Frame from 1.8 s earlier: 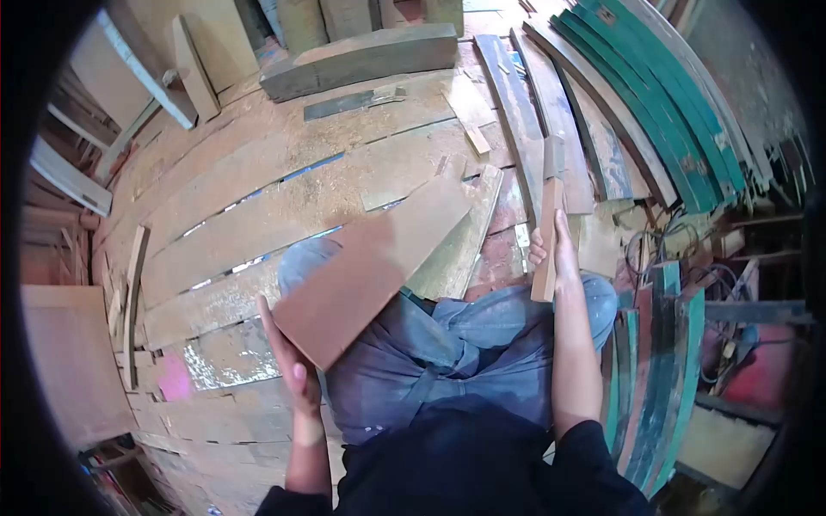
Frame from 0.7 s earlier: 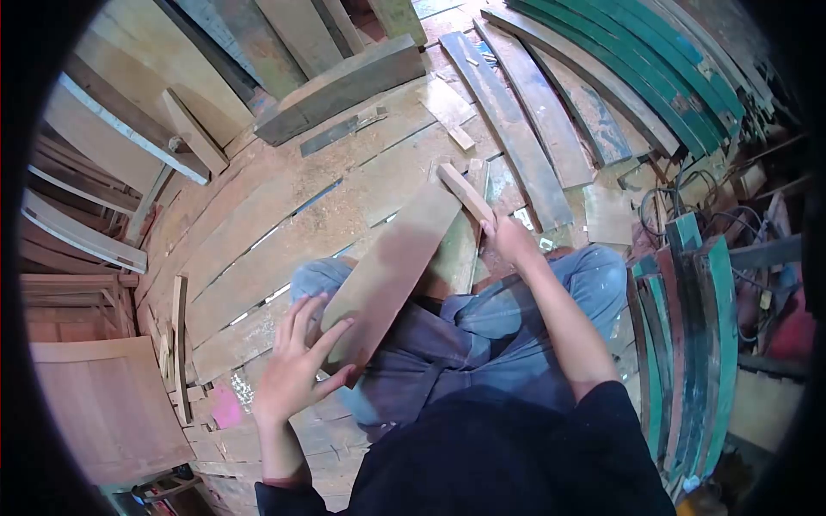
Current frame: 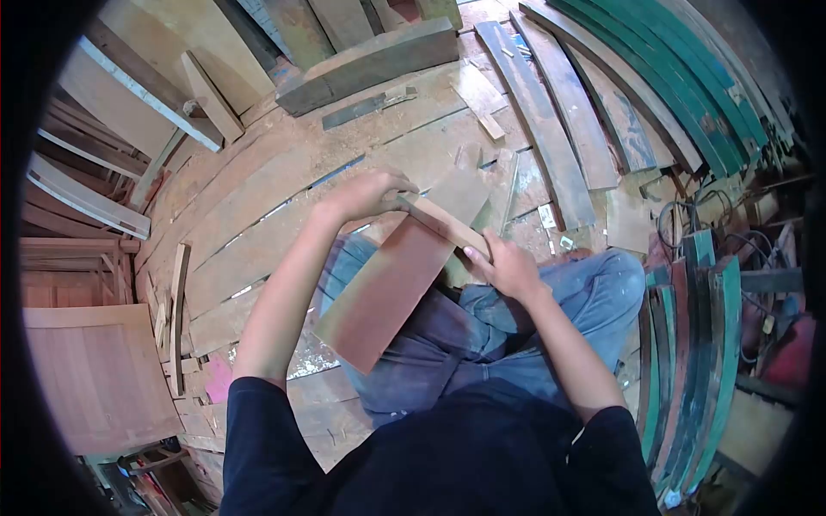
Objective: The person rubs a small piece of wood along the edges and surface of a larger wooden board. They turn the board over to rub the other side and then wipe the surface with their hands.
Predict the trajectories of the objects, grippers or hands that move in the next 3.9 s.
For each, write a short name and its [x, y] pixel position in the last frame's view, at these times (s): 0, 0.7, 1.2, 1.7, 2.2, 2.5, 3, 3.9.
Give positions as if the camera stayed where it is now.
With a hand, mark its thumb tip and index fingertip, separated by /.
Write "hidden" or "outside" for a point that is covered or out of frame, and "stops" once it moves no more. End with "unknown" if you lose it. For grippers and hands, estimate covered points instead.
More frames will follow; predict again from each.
narrow wooden sanding stick: [465, 235] [452, 258] [481, 219] [477, 236] [479, 233] [480, 231] [480, 232] [509, 204]
left hand: [402, 211]/[415, 190] [387, 220]/[398, 211] [420, 184]/[432, 171] [405, 229]/[413, 203] unknown
right hand: [468, 251]/[485, 240] [467, 281]/[454, 246] [486, 239]/[485, 207] [503, 229]/[506, 240] [507, 229]/[510, 243] [509, 229]/[514, 241] [508, 229]/[511, 240] [531, 217]/[535, 228]

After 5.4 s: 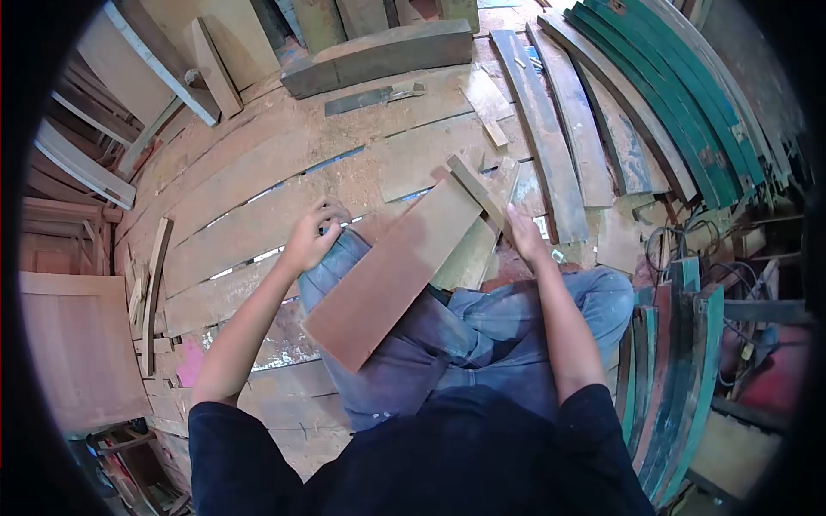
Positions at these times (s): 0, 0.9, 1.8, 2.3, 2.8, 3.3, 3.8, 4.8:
wide brown wooden board: [398, 268] [398, 268] [398, 268] [388, 262] [414, 185] [397, 227] [405, 232] [409, 191]
narrow wooden sanding stick: [493, 210] [442, 251] [464, 226] [474, 218] [488, 197] [426, 239] [423, 279] [472, 200]
left hand: [336, 225]/[345, 223] [395, 242]/[405, 221] [279, 194]/[293, 183] [305, 301]/[314, 254] [411, 98]/[404, 85] [347, 208]/[354, 194] [366, 229]/[368, 208] [408, 91]/[411, 77]
right hand: [508, 207]/[504, 223] [450, 270]/[444, 225] [464, 236]/[458, 200] [471, 222]/[466, 198] [486, 199]/[479, 170] [437, 241]/[418, 208] [428, 298]/[396, 254] [476, 217]/[462, 173]

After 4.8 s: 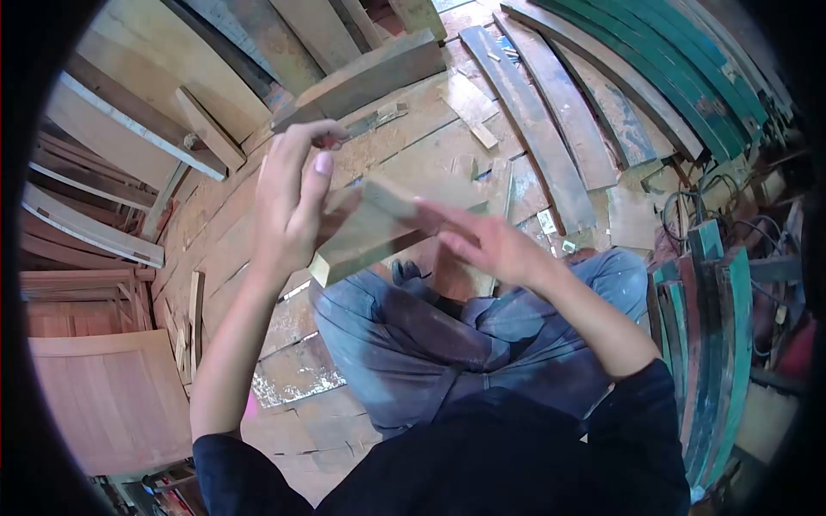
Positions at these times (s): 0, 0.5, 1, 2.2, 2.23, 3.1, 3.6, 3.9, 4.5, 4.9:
wide brown wooden board: [394, 219] [389, 212] [388, 219] [394, 238] [395, 236] [393, 238] [389, 247] [404, 223] [403, 225] [391, 243]
narrow wooden sanding stick: [439, 223] [446, 214] [490, 212] [490, 199] [491, 198] [480, 209] [434, 237] [500, 207] [453, 233] [455, 244]
left hand: [326, 157]/[337, 135] [322, 163]/[336, 138] [311, 182]/[328, 157] [319, 251]/[321, 219] [320, 250]/[322, 218] [317, 230]/[319, 207] [315, 232]/[311, 212] [325, 216]/[316, 192] [335, 188]/[330, 174] [324, 217]/[317, 200]
right hand: [445, 240]/[425, 199] [444, 225]/[426, 188] [475, 211]/[468, 184] [477, 204]/[471, 179] [477, 206]/[470, 181] [466, 202]/[460, 178] [429, 231]/[417, 202] [488, 207]/[483, 187] [454, 238]/[445, 210] [455, 245]/[443, 216]

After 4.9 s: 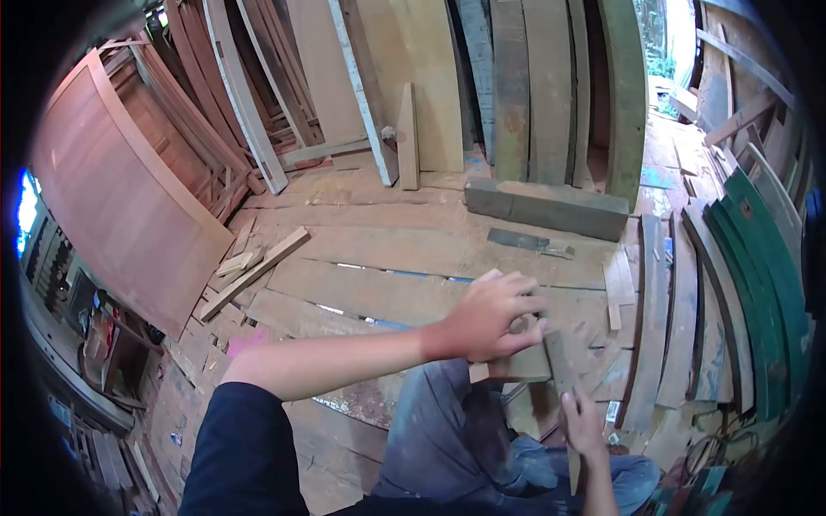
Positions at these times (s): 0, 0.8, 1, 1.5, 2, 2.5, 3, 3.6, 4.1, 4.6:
wide brown wooden board: [519, 361] [526, 357] [522, 357] [520, 353] [550, 360] [568, 364] [562, 363] [543, 365] [550, 360] [566, 360]
narrow wooden sanding stick: [567, 393] [574, 390] [577, 379] [585, 394] [593, 412] [579, 391] [571, 380] [594, 377] [582, 381] [561, 373]
left hand: [539, 330]/[538, 313] [551, 324]/[550, 307] [541, 323]/[538, 304] [513, 338]/[512, 324] [525, 329]/[528, 329] [552, 317]/[553, 314] [533, 327]/[535, 324] [502, 342]/[506, 333] [520, 330]/[522, 326] [545, 323]/[545, 317]
right hand: [568, 395]/[571, 369] [569, 381]/[575, 351] [576, 381]/[581, 352] [571, 391]/[576, 360] [590, 396]/[600, 370] [571, 385]/[578, 353] [566, 386]/[568, 353] [584, 370]/[587, 351] [574, 378]/[581, 352] [563, 385]/[564, 352]

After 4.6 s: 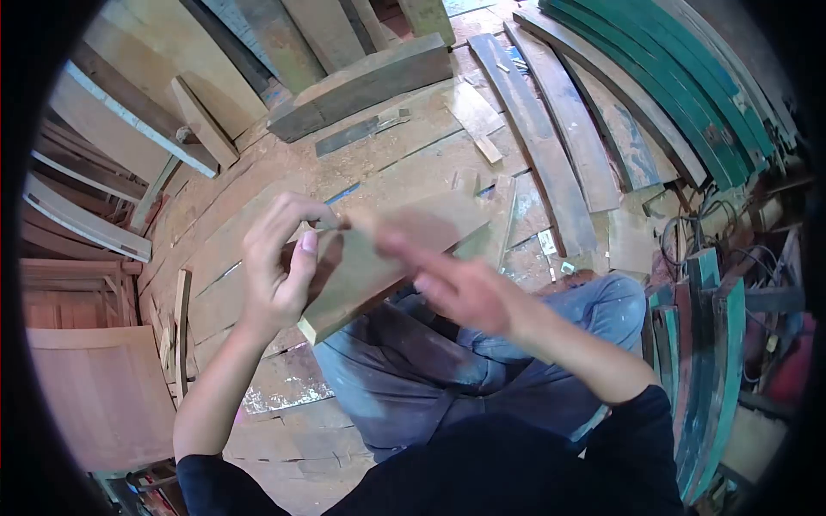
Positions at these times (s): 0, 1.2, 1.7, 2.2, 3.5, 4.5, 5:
wide brown wooden board: [387, 258] hidden [410, 258] [399, 263] [463, 255] [388, 256] [378, 256]
narrow wooden sanding stick: [419, 261] hidden [423, 287] [402, 304] [506, 263] [484, 220] [494, 218]
left hand: [317, 237]/[325, 225] [309, 236]/[322, 208] [300, 229]/[319, 204] [305, 263]/[311, 239] [394, 297]/[398, 241] [310, 285]/[313, 250] [311, 268]/[317, 230]
right hand: [429, 275]/[410, 234] [437, 260]/[426, 245] [419, 309]/[392, 266] [410, 325]/[386, 279] [493, 231]/[497, 207] [477, 217]/[476, 191] [483, 216]/[483, 189]

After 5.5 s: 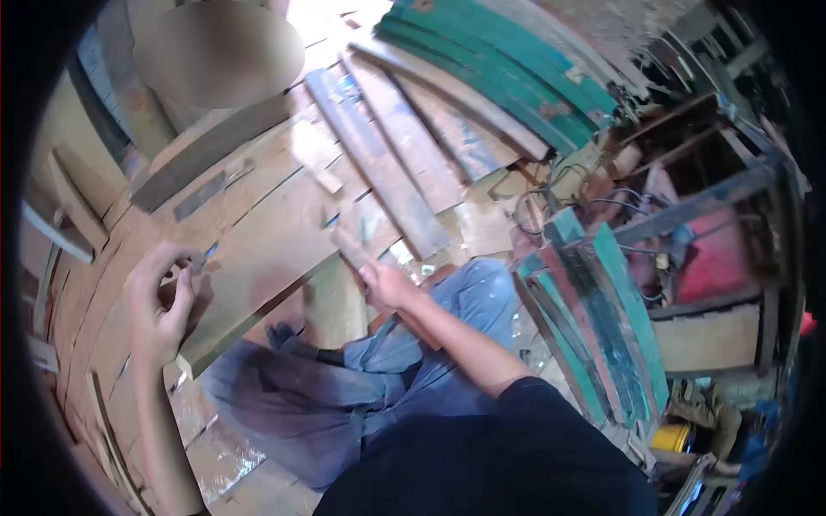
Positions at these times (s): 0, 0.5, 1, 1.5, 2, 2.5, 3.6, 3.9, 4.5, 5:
wide brown wooden board: [258, 277] [299, 225] [302, 258] [293, 227] [267, 218] [294, 239] [268, 287] [242, 299] [246, 299] [249, 299]
narrow wooden sanding stick: [378, 284] [377, 277] [378, 276] [606, 333] [609, 347] [521, 268] [394, 289] [339, 282] [365, 267] [339, 282]
left hand: [185, 278]/[186, 259] [281, 101]/[279, 99] [316, 125]/[306, 118] [294, 104]/[288, 99] [210, 117]/[218, 119] [218, 129]/[222, 135] [202, 228]/[204, 218] [179, 269]/[186, 261] [179, 298]/[185, 283] [179, 281]/[184, 273]
right hand: [361, 271]/[359, 248] [373, 298]/[370, 261] [373, 290]/[383, 250] [593, 361]/[604, 325] [595, 379]/[610, 341] [519, 304]/[509, 256] [399, 298]/[400, 268] [348, 300]/[336, 268] [361, 294]/[353, 263] [352, 306]/[339, 276]

